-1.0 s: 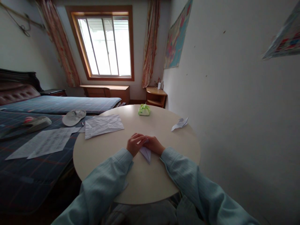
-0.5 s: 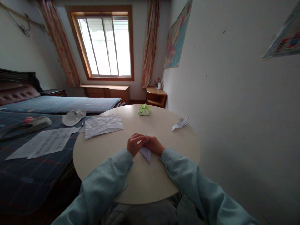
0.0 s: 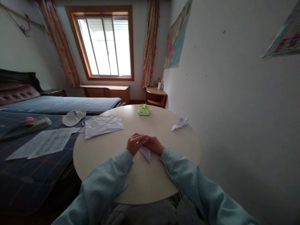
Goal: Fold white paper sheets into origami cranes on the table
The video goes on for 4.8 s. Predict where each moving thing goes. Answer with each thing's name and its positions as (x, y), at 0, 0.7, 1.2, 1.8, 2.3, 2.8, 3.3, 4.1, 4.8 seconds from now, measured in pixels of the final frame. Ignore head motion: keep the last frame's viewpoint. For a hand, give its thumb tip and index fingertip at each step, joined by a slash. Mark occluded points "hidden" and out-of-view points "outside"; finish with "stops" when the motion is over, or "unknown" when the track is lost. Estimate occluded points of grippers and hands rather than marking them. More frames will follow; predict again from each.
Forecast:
partly folded white origami paper: (145, 152) (145, 152) (146, 152) (145, 152) (145, 152) (146, 152) (146, 147) (143, 140) (143, 141)
left hand: (146, 139)/(148, 137) (147, 140)/(149, 139) (146, 140)/(149, 139) (148, 141)/(149, 140) (147, 140)/(149, 139) (147, 140)/(148, 140) (142, 142)/(143, 139) (137, 140)/(139, 136) (137, 140)/(138, 138)
right hand: (143, 144)/(141, 141) (143, 143)/(141, 141) (143, 143)/(141, 142) (143, 143)/(143, 143) (143, 143)/(143, 143) (143, 143)/(143, 143) (146, 141)/(144, 139) (149, 138)/(147, 135) (149, 138)/(149, 137)

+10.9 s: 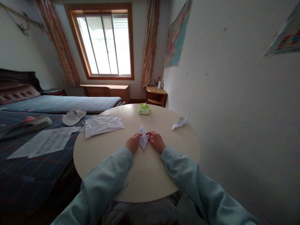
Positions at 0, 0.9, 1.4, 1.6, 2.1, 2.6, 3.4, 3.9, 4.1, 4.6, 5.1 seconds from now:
partly folded white origami paper: (143, 138) (137, 128) (142, 143) (142, 144) (141, 142) (142, 142) (143, 140) (143, 140) (143, 141) (143, 139) (144, 141)
left hand: (137, 139)/(143, 135) (134, 129)/(134, 133) (140, 139)/(139, 134) (140, 140)/(143, 139) (140, 138)/(143, 135) (139, 134)/(142, 137) (139, 139)/(140, 135) (138, 139)/(140, 134) (137, 139)/(139, 138) (137, 138)/(139, 134) (143, 140)/(143, 139)
right hand: (151, 137)/(145, 136) (150, 130)/(148, 131) (148, 138)/(146, 135) (149, 138)/(145, 137) (146, 143)/(143, 139) (145, 138)/(144, 140) (148, 136)/(148, 134) stops

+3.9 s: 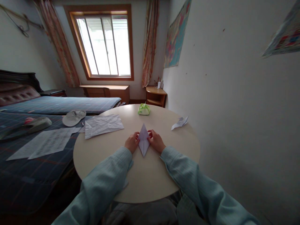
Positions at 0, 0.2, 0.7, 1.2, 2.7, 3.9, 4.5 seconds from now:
left hand: (138, 139)/(140, 135) (137, 140)/(139, 139) (137, 138)/(139, 135) (143, 140)/(143, 139) (145, 142)/(146, 140) (142, 140)/(143, 140) (141, 141)/(143, 141)
right hand: (149, 138)/(147, 133) (150, 139)/(147, 138) (150, 137)/(147, 133) (150, 138)/(145, 138) (147, 141)/(145, 140) (145, 141)/(142, 138) (146, 140)/(144, 137)

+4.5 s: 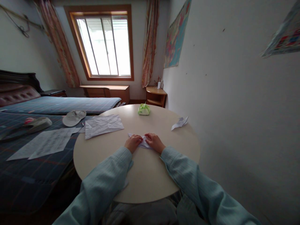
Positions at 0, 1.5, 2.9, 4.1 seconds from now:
left hand: (141, 141)/(143, 141) (140, 140)/(139, 141) (138, 140)/(142, 137) (138, 130)/(145, 135)

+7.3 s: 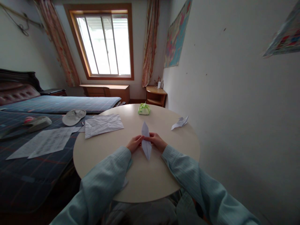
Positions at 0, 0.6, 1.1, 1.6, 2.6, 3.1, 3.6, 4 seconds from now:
partly folded white origami paper: (146, 141) (145, 140) (143, 137) (142, 139) (145, 147) stops

